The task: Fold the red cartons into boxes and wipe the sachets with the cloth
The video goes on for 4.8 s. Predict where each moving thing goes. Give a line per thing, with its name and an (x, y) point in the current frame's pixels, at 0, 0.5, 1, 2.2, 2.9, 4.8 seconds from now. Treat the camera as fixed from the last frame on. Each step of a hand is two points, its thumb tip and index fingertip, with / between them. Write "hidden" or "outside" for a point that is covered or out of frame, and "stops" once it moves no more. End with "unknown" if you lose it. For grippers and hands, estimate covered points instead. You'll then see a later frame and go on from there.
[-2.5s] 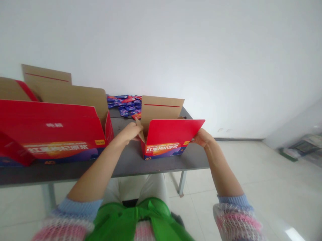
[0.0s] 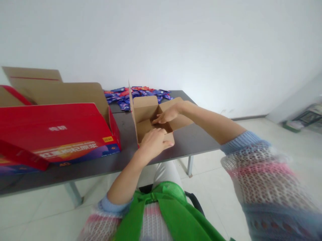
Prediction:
small red carton: (153, 123) (147, 121) (152, 119) (225, 88) (223, 81) (183, 85)
brown cloth with black trim: (182, 105) (182, 105) (182, 105) (182, 105) (172, 106) (158, 107)
left hand: (172, 143)/(166, 139) (172, 144)/(164, 140) (158, 142)/(155, 127) (162, 114)/(162, 112) (174, 112)/(174, 111) (163, 114)/(162, 113)

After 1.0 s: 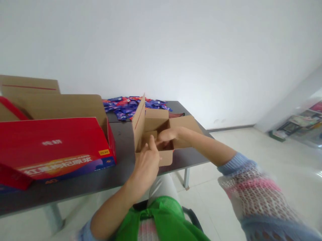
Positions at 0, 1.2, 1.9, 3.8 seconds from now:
small red carton: (155, 136) (219, 105) (216, 96) (179, 97)
brown cloth with black trim: (175, 115) (175, 115) (170, 116) (156, 118)
left hand: (156, 154)/(154, 138) (159, 125)/(160, 123) (171, 122)/(171, 121) (161, 123)/(159, 122)

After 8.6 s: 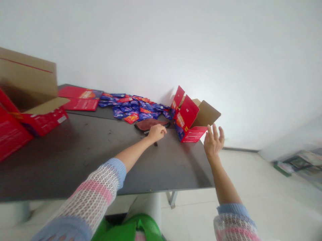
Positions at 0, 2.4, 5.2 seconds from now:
red carton with tear strip: (80, 98) (105, 77) (136, 151)
left hand: (162, 131)/(167, 133) (103, 77)/(100, 77) (96, 131)/(98, 132)
right hand: (210, 134)/(209, 126) (196, 153)/(190, 151) unknown

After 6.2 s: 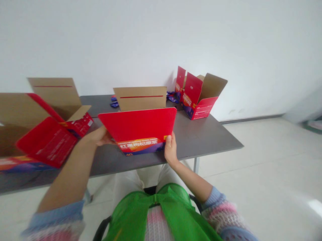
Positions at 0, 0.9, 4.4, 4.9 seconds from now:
red carton with tear strip: (142, 129) (143, 128) (215, 139) (225, 133)
left hand: (117, 118)/(123, 125) (116, 131)/(121, 129) (180, 112)/(187, 119) unknown
right hand: (169, 135)/(167, 128) (156, 123)/(154, 113) (237, 158)/(237, 155) (287, 150)/(254, 132)

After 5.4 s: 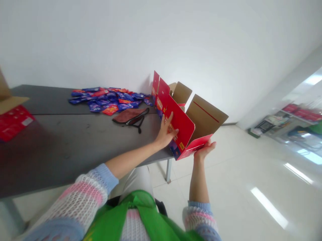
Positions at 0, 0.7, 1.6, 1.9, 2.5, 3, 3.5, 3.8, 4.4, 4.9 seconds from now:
red carton with tear strip: (189, 133) (187, 124) stops
open red carton with tear strip: (13, 115) (13, 115) (13, 115) (13, 115) (13, 115) (13, 115) (13, 115) (13, 115) (13, 115) outside
brown cloth with black trim: (129, 116) (129, 116) (105, 133) (79, 148) (62, 154) (96, 149) (113, 137) (121, 128) (137, 124) (137, 127)
left hand: (179, 129)/(174, 112) (164, 123)/(172, 116) (115, 135)/(118, 133) (96, 153)/(91, 144) unknown
right hand: (217, 143)/(204, 138) (211, 136)/(200, 130) (166, 154)/(162, 148) (110, 138)/(102, 142) (60, 179)/(59, 156) (97, 163)/(97, 146) (108, 156)/(107, 135) (123, 139)/(122, 129) (109, 128)/(113, 121) (21, 100)/(14, 109)

